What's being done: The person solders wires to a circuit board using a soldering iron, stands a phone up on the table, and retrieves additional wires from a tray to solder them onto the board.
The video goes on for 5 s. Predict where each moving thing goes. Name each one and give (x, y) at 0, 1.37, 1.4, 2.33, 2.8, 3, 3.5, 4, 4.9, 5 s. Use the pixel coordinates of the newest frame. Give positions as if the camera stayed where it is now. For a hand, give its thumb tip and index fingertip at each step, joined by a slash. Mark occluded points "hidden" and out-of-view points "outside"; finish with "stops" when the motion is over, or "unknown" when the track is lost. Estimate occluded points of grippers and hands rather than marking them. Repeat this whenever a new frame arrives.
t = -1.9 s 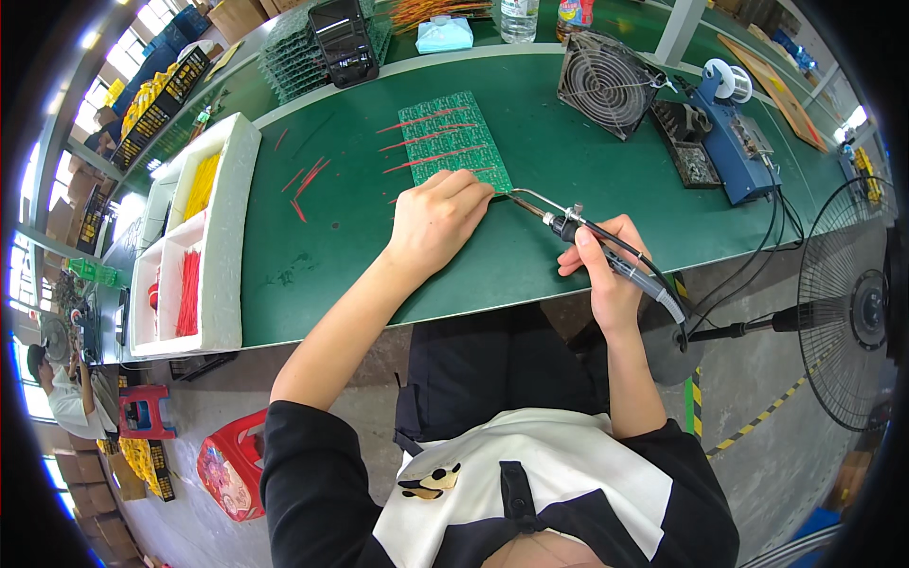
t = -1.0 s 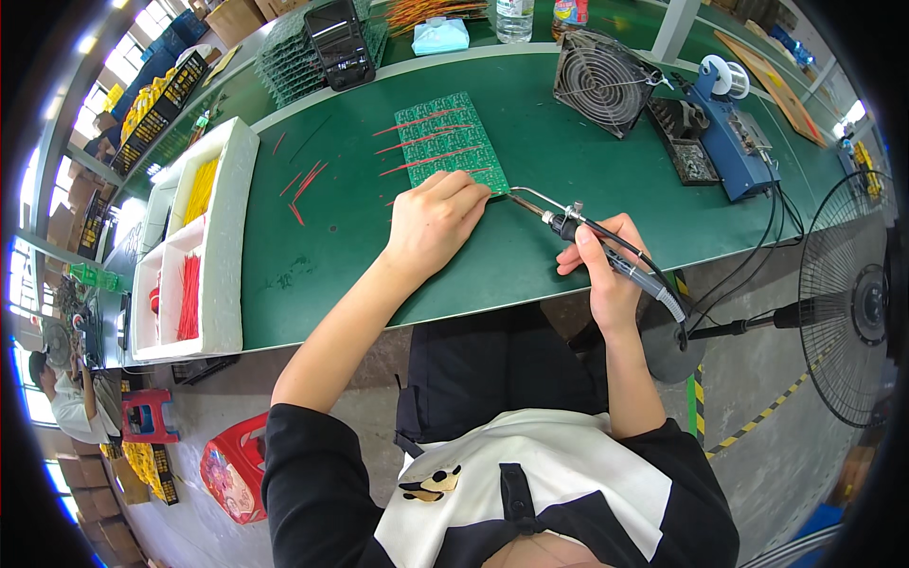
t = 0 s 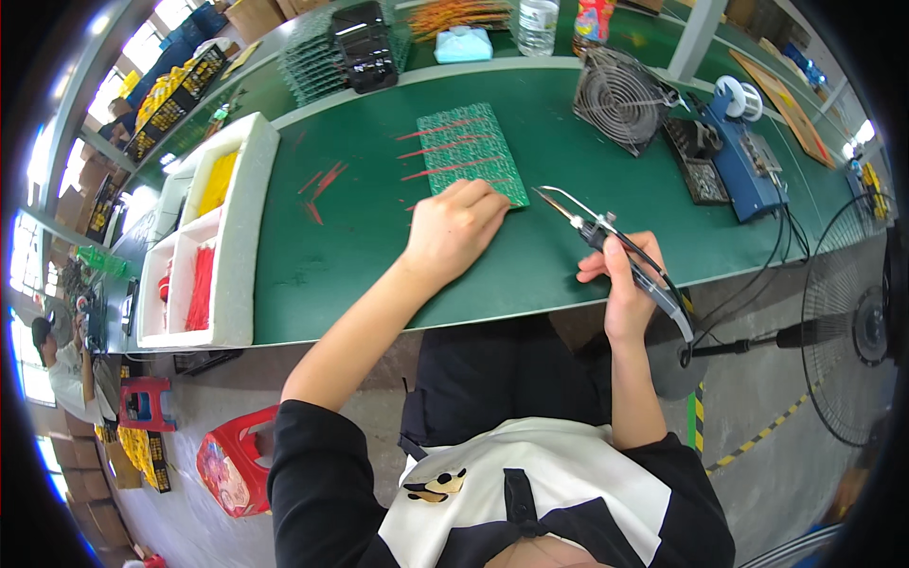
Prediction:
soldering iron: (614, 251) (629, 244) (627, 240) (639, 210) (640, 210) (642, 209) (643, 199) stops
red wire: (510, 207) (474, 219) stops
bunch of black wires: hidden hidden hidden hidden (193, 201) (194, 199) (191, 195) (159, 201) (184, 198) (189, 196)
left hand: (502, 210)/(502, 206) (399, 58)/(335, 59) (396, 61)/(334, 59) (203, 203)/(201, 205) (191, 200)/(190, 199) (192, 202)/(189, 203) (190, 195)/(189, 198) (155, 197)/(157, 199) (184, 193)/(184, 196) (187, 193)/(187, 196)
right hand: (612, 240)/(612, 247) (634, 237)/(631, 240) (636, 235)/(632, 239) (648, 202)/(643, 214) (651, 200)/(645, 211) (654, 200)/(647, 211) (640, 199)/(644, 199) stops

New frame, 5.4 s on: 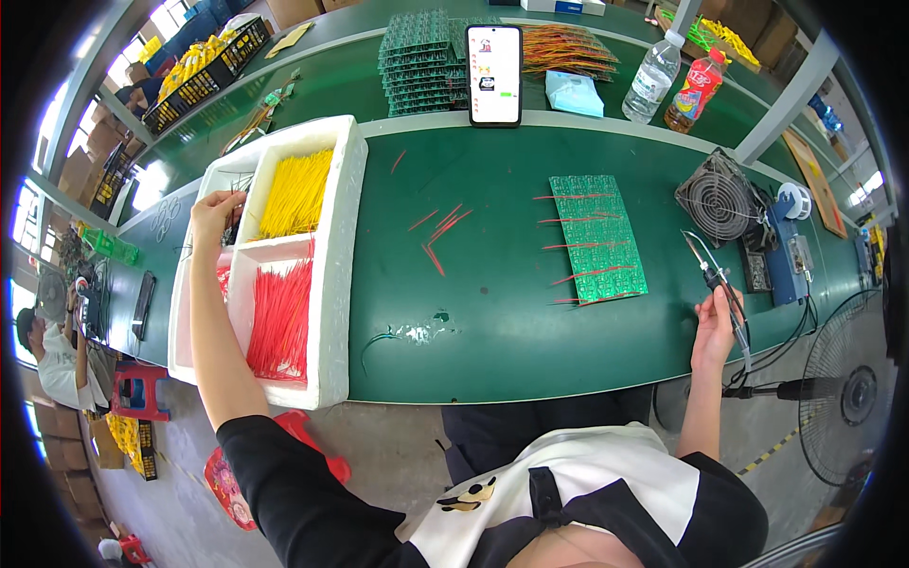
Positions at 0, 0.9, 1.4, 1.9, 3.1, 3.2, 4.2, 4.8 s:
soldering iron: (719, 288) (758, 300) (765, 298) (766, 300) (768, 308) (769, 310) (772, 315) (762, 316)
bunch of black wires: (237, 195) (218, 192) (232, 188) (230, 195) (230, 199) (231, 198) (185, 171) (606, 207)
left hand: (238, 194)/(239, 196) (213, 188)/(216, 184) (226, 186)/(230, 179) (226, 201)/(232, 195) (230, 199)/(230, 203) (230, 198)/(232, 204) (184, 167)/(182, 174) (588, 241)/(594, 227)
right hand: (721, 289)/(720, 288) (761, 303)/(756, 300) (768, 306)/(762, 302) (766, 306)/(762, 304) (768, 310)/(765, 309) (769, 312)/(765, 310) (770, 315)/(768, 313) (761, 306)/(760, 307)

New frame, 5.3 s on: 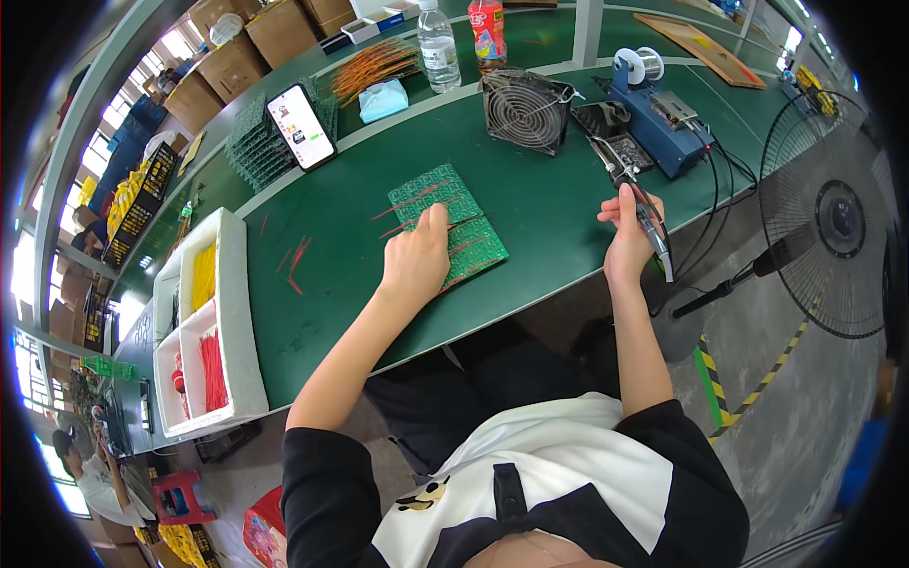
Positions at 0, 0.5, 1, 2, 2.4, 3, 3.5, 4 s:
soldering iron: (636, 199) (613, 185) (514, 160) (489, 190) (484, 196) stops
bunch of black wires: (439, 207) (361, 211) (375, 219) (367, 225) (369, 229) (370, 232) (370, 239) (370, 244)
left hand: (434, 234)/(434, 226) (368, 214)/(362, 215) (380, 222)/(380, 220) (373, 225)/(375, 217) (372, 230)/(375, 222) stops
right hand: (626, 187)/(629, 192) (601, 179)/(605, 182) (506, 155)/(509, 159) (476, 192)/(488, 190) stops

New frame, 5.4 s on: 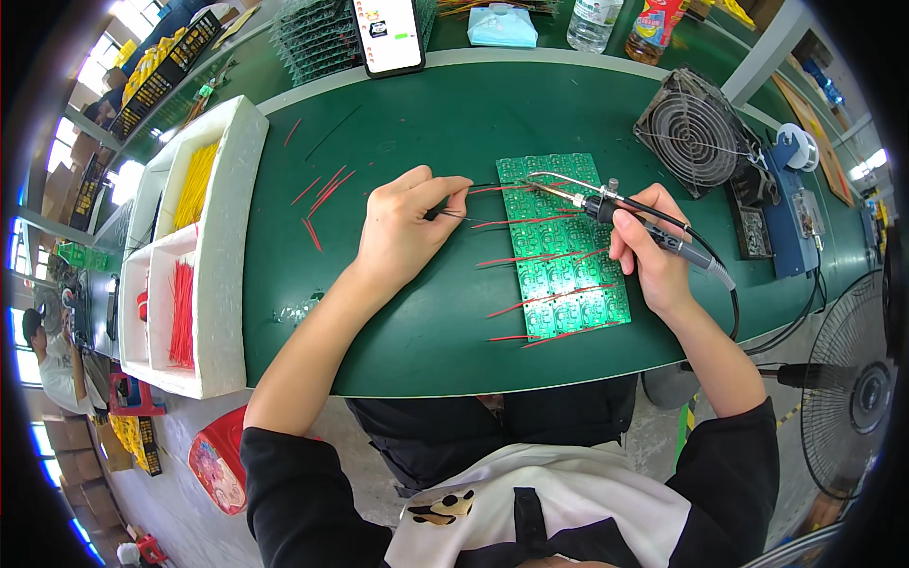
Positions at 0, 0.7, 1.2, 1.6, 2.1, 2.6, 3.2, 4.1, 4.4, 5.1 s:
soldering iron: (629, 223) (648, 212) (700, 197) (748, 250) (734, 259) (729, 249) (712, 204) (656, 218) stops
bunch of black wires: (445, 212) (449, 202) (405, 147) (357, 139) (452, 194) (453, 164) (485, 178) (480, 185) (480, 185) hidden
left hand: (457, 195)/(467, 182) (458, 194)/(468, 177) (412, 147)/(429, 155) (380, 129)/(407, 139) (460, 194)/(465, 191) (478, 170)/(470, 171) (501, 179)/(493, 177) (494, 191)/(488, 188) (493, 189)/(488, 189) unknown
right hand: (618, 213)/(626, 218) (638, 201)/(643, 205) (692, 191)/(693, 192) (746, 245)/(746, 250) (729, 247)/(732, 250) (721, 237)/(724, 236) (702, 198)/(698, 190) (647, 204)/(651, 213) stops

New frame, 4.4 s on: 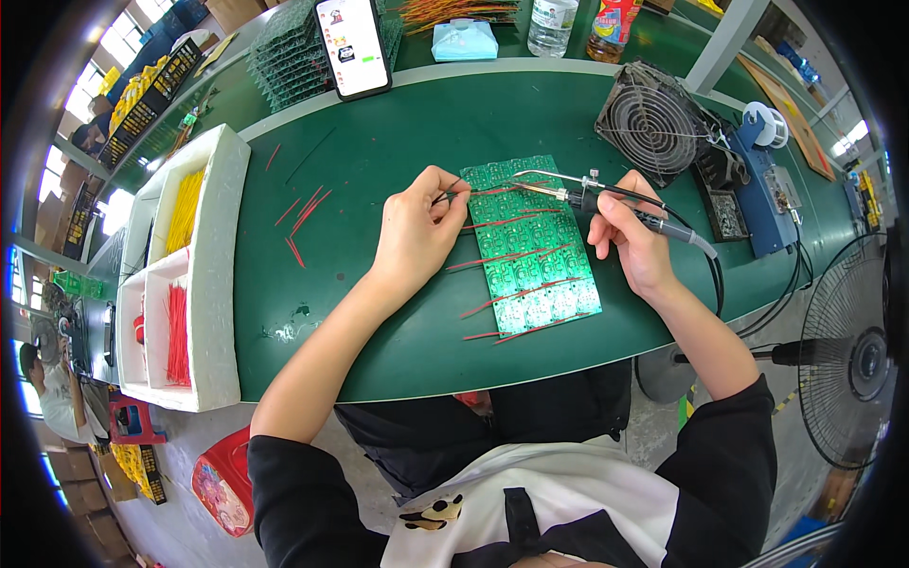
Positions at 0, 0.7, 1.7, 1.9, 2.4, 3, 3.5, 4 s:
soldering iron: (616, 210) (615, 212) (708, 248) (707, 248) (710, 247) (630, 240) (605, 258) (595, 266)
bunch of black wires: (447, 195) hidden (397, 157) (420, 188) (431, 207) (442, 216) (453, 223) (453, 229)
right hand: (605, 197)/(613, 206) (603, 198)/(610, 208) (698, 233)/(703, 241) (703, 228)/(705, 237) (700, 227)/(702, 235) (619, 227)/(623, 233) (592, 247)/(600, 254) (581, 258)/(592, 262)

